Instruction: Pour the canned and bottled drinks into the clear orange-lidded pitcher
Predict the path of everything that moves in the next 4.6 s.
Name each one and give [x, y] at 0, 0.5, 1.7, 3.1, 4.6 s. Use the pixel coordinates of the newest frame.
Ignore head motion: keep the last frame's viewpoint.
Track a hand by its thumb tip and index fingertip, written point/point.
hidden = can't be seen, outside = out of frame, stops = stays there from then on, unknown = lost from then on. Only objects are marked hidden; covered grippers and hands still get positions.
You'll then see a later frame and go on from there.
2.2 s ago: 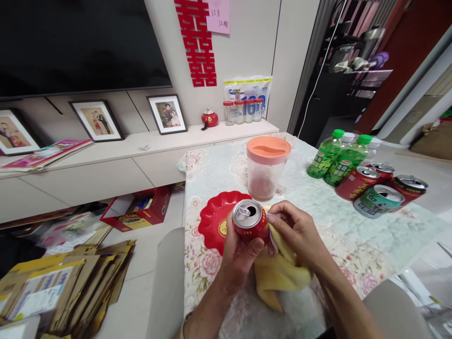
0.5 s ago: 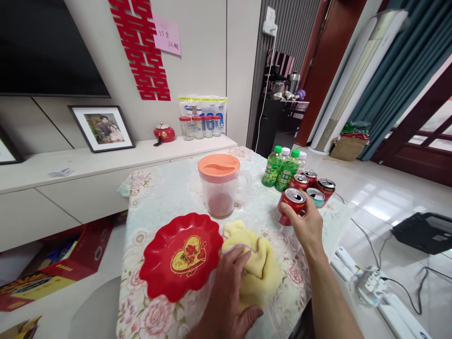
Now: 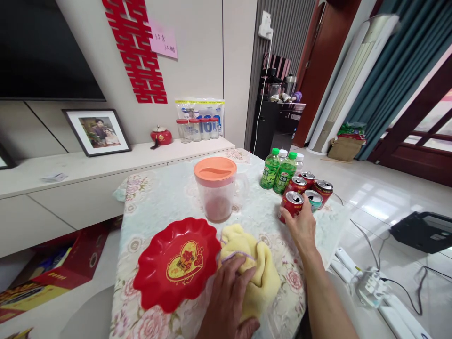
left hand: [256, 315]/[252, 270] [247, 318]/[258, 277] [257, 324]/[259, 287] [137, 323]/[87, 299] [184, 269]/[185, 236]
right hand: [282, 205]/[302, 193] [285, 209]/[294, 210] [278, 239]/[278, 235] [209, 292]/[220, 250] [211, 270]/[200, 263]

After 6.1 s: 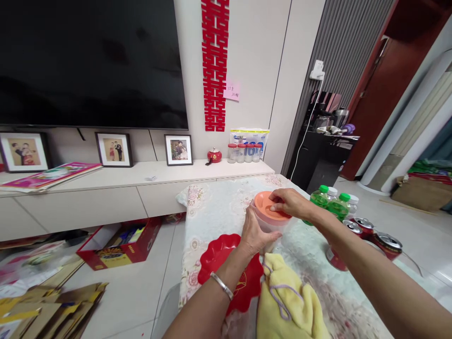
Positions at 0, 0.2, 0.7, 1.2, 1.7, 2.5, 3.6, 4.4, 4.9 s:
red drink can with silver top: [339, 252] [339, 252] [339, 252] [339, 252] [339, 252] [345, 247] [335, 248] [299, 198] [292, 199]
orange pitcher lid: [271, 205] [270, 205] [276, 183] [326, 247] [302, 258] [302, 264] stops
right hand: [269, 208]/[271, 206] [269, 206]/[270, 207] [275, 185]/[275, 184] [321, 243]/[312, 235] [301, 266]/[298, 263] [335, 258]/[349, 251] [321, 252]/[334, 247] [307, 205]/[305, 185] [305, 199]/[297, 184]

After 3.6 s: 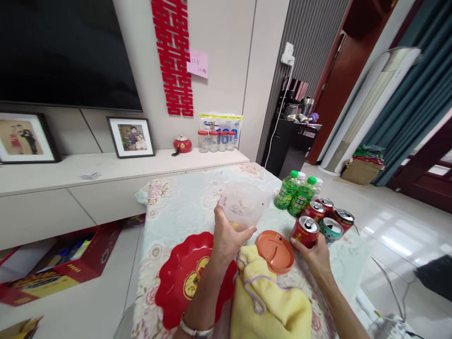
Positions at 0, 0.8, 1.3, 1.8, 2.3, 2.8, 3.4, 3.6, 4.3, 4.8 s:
red drink can with silver top: [305, 233] [273, 186] [266, 187] [262, 188] [258, 187] [252, 188] [249, 187] [249, 185] stops
left hand: [252, 226]/[226, 199] [255, 228]/[227, 198] [255, 228]/[227, 197] [255, 227]/[227, 197] [253, 227]/[225, 196] [233, 233]/[218, 198] [212, 220]/[213, 200] stops
right hand: [292, 235]/[302, 228] [279, 192]/[277, 171] [277, 186]/[269, 170] [275, 184]/[265, 171] [270, 183]/[258, 172] [261, 183]/[247, 177] [256, 181]/[244, 179] stops

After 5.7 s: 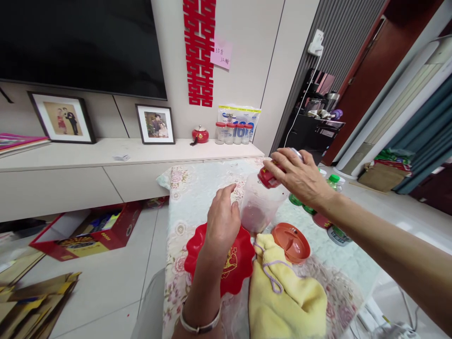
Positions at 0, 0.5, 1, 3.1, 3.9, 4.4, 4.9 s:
red drink can with silver top: [277, 171] [290, 173] [285, 254] [185, 224] stops
teal drink can: [340, 234] [340, 234] [340, 234] hidden [298, 179] [291, 177] [291, 176]
left hand: [232, 203]/[236, 186] [240, 202]/[241, 184] [313, 287]/[281, 210] [274, 276]/[282, 256] [280, 290]/[289, 267] [282, 289]/[290, 264] [283, 287]/[290, 265]
right hand: [278, 172]/[266, 167] [293, 188]/[285, 162] [295, 301]/[270, 241] unknown

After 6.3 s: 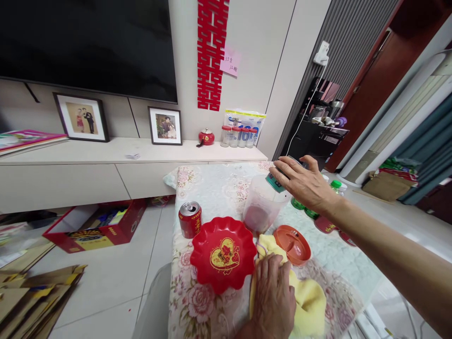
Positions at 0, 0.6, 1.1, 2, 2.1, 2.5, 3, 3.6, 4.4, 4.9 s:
teal drink can: [280, 179] [284, 179] [310, 277] [212, 196] [211, 199] [208, 208] stops
red drink can with black rim: [348, 237] [348, 237] [348, 237] [348, 237] [348, 237] [348, 237] [416, 232] [437, 251] [319, 269] [326, 261]
left hand: [285, 289]/[290, 265] [281, 290]/[290, 266] [297, 319]/[278, 242] [216, 197]/[216, 185] [214, 201]/[214, 190] [212, 206]/[209, 203] [225, 208]/[225, 197] [273, 285]/[288, 264] [314, 301]/[298, 257] [317, 317]/[301, 258]
right hand: [286, 175]/[270, 173] [291, 188]/[278, 169] [323, 308]/[294, 250] [350, 283]/[339, 262] [355, 275]/[348, 260] [358, 241]/[377, 238] [358, 224]/[357, 220] [345, 247]/[357, 242] [315, 291]/[304, 248] [326, 287]/[303, 237]

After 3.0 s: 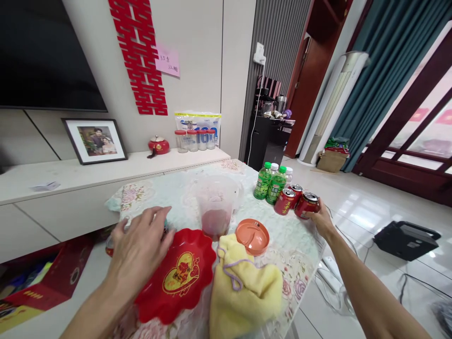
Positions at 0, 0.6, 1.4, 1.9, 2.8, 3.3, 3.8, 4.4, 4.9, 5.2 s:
red drink can with black rim: [307, 205] [303, 223] [245, 264] [235, 259] [218, 179] [218, 178] [217, 174] [214, 174] [212, 177] [211, 177]
left hand: [166, 224]/[169, 210] [232, 288]/[244, 261] [269, 288]/[253, 249] [264, 307]/[255, 250] [262, 310]/[265, 275] stops
right hand: [306, 200]/[305, 196] [294, 224]/[305, 217] [258, 283]/[252, 241] [265, 276]/[252, 229] [244, 187]/[237, 164] [248, 182]/[237, 163] [246, 174]/[234, 160] [244, 170]/[228, 164] [242, 173]/[224, 170] [240, 172]/[223, 170]

